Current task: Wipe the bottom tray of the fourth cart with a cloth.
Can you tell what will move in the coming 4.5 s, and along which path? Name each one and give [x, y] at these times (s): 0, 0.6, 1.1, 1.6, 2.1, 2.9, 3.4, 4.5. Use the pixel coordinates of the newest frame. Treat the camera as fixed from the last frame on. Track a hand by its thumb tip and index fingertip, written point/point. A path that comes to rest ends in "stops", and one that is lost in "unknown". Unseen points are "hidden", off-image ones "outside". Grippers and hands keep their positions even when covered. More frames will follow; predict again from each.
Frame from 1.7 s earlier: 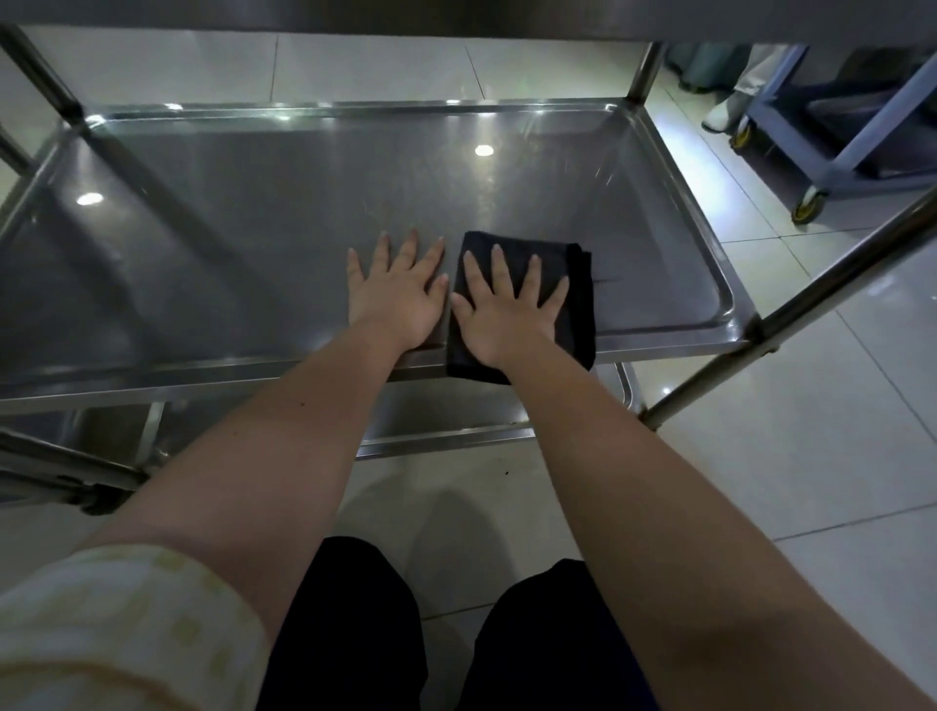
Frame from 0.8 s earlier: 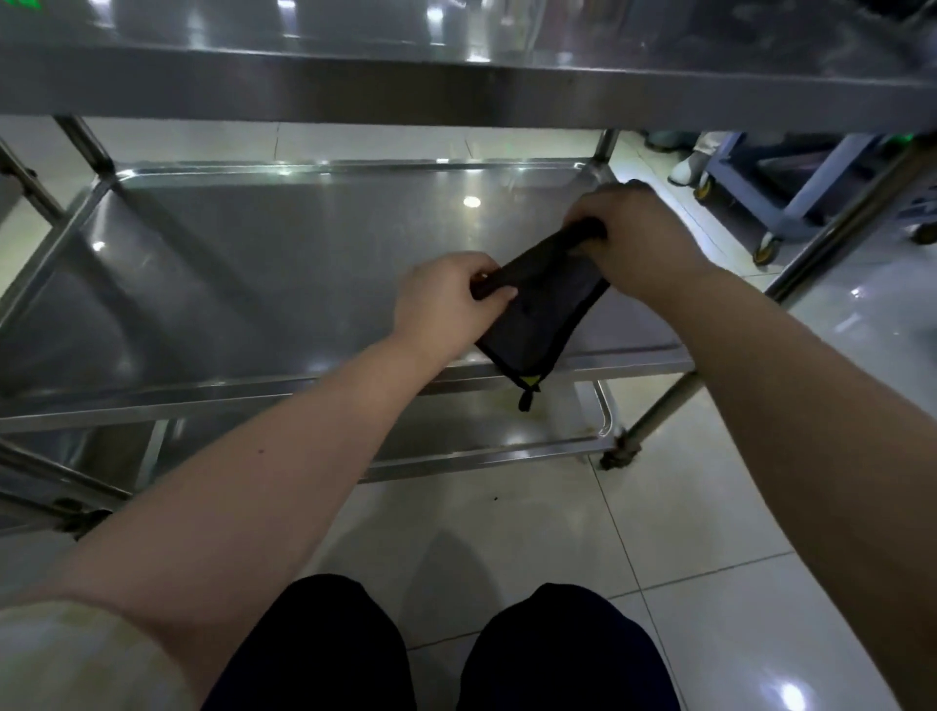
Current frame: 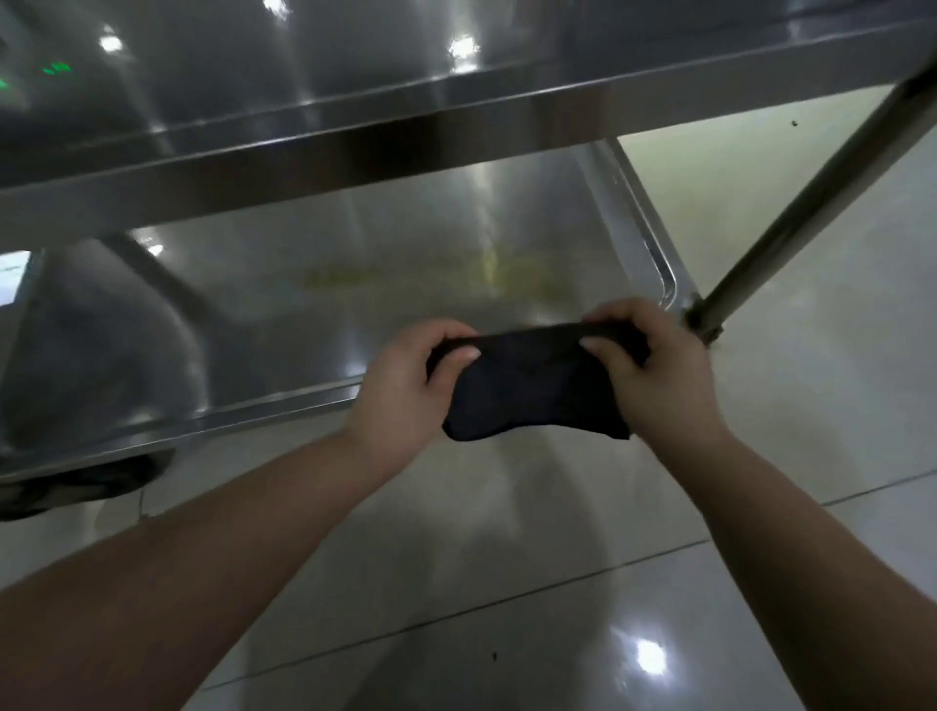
dark folded cleaning cloth: [536, 381] [537, 304] [503, 240] [513, 313] [516, 313] [554, 226] [573, 277] [422, 333]
left hand: [467, 342]/[477, 337] [424, 286]/[417, 251] [419, 283]/[412, 247] [420, 285]/[415, 247] [424, 287]/[415, 248] [431, 286]/[419, 249] [428, 286]/[416, 249] [361, 266]/[375, 254]
right hand: [587, 335]/[584, 315] [495, 314]/[502, 266] [451, 245]/[459, 206] [471, 330]/[472, 280] [470, 324]/[479, 273] [506, 234]/[516, 194] [526, 288]/[537, 242] [438, 269]/[439, 238]

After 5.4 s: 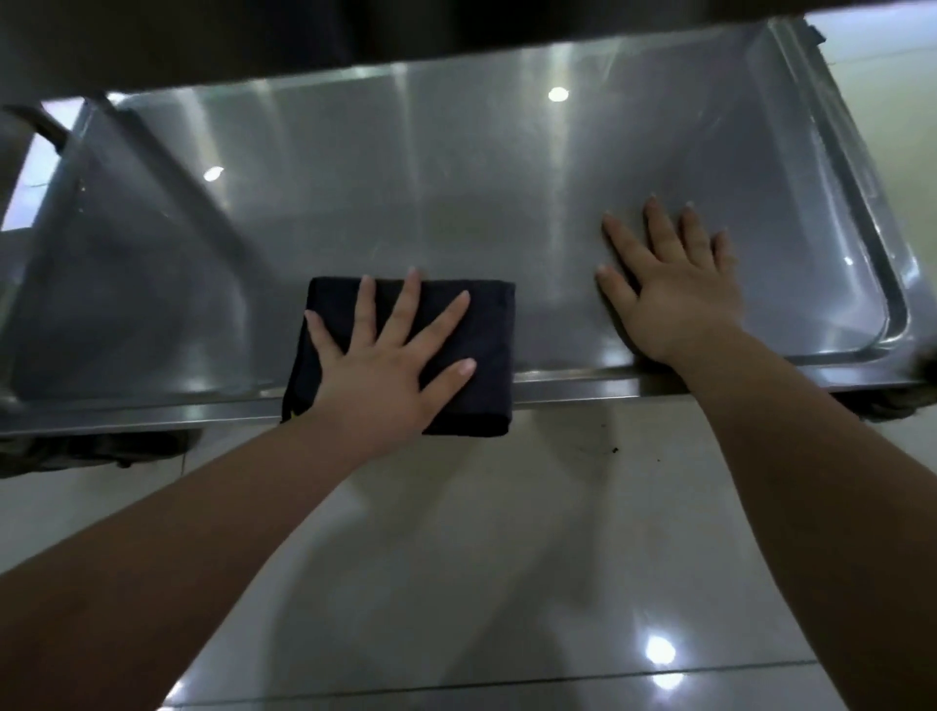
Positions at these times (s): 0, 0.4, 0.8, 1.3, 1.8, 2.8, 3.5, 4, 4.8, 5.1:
dark folded cleaning cloth: [404, 355] [386, 339] [360, 249] [326, 334] [212, 354] [102, 320] [101, 269] [74, 375] [159, 346] [193, 344]
left hand: [465, 361]/[457, 290] [450, 326]/[424, 260] [424, 243]/[407, 185] [414, 347]/[378, 257] [290, 360]/[261, 280] [172, 316]/[146, 248] [160, 275]/[147, 210] [142, 388]/[124, 308] [236, 358]/[208, 278] [276, 356]/[245, 275]
right hand: [609, 264]/[618, 215] [508, 262]/[507, 214] [478, 280]/[501, 210] [478, 285]/[502, 216] [473, 289]/[499, 226] [280, 331]/[297, 264] [277, 333]/[289, 268] [276, 334]/[292, 268] [340, 338]/[359, 266] [554, 315]/[580, 247]

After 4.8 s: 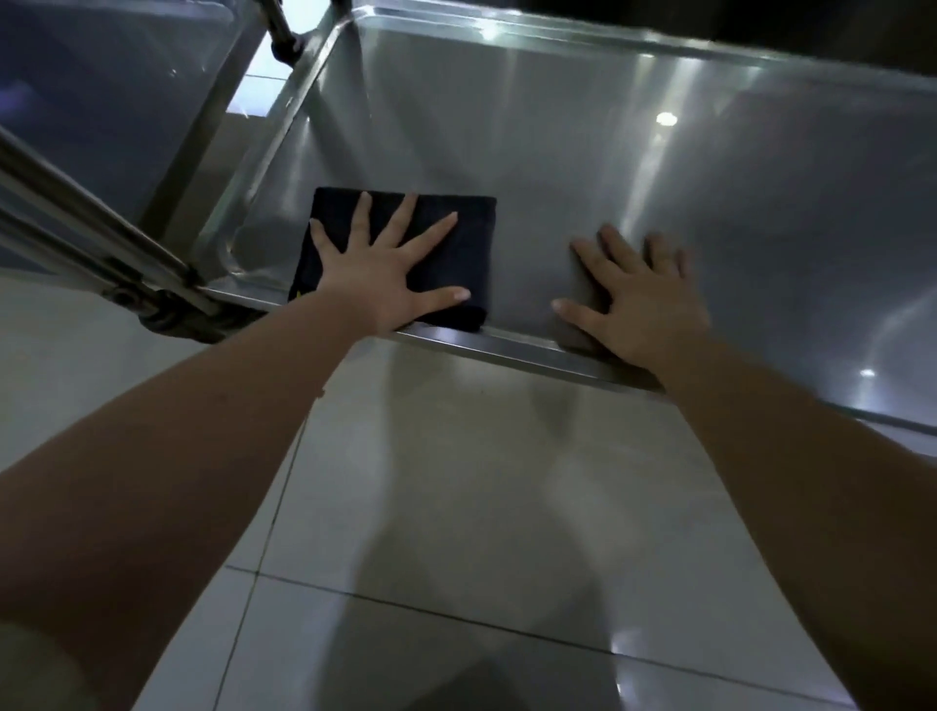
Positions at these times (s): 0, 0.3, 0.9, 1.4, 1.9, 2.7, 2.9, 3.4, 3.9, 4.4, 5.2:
dark folded cleaning cloth: [397, 258] [438, 266] [632, 299] [814, 331] outside [790, 366] [785, 370] [875, 413] hidden hidden hidden
left hand: [466, 290]/[449, 209] [510, 298]/[490, 216] [714, 339]/[689, 252] [873, 335]/[859, 266] [700, 299]/[700, 248] [781, 308]/[771, 263] [792, 315]/[780, 287] [832, 385]/[812, 361] unknown
right hand: [558, 299]/[579, 237] [767, 336]/[795, 280] [913, 360]/outside outside [861, 357]/[876, 294] [819, 313]/[829, 266] [815, 323]/[833, 302] outside/[931, 385] unknown

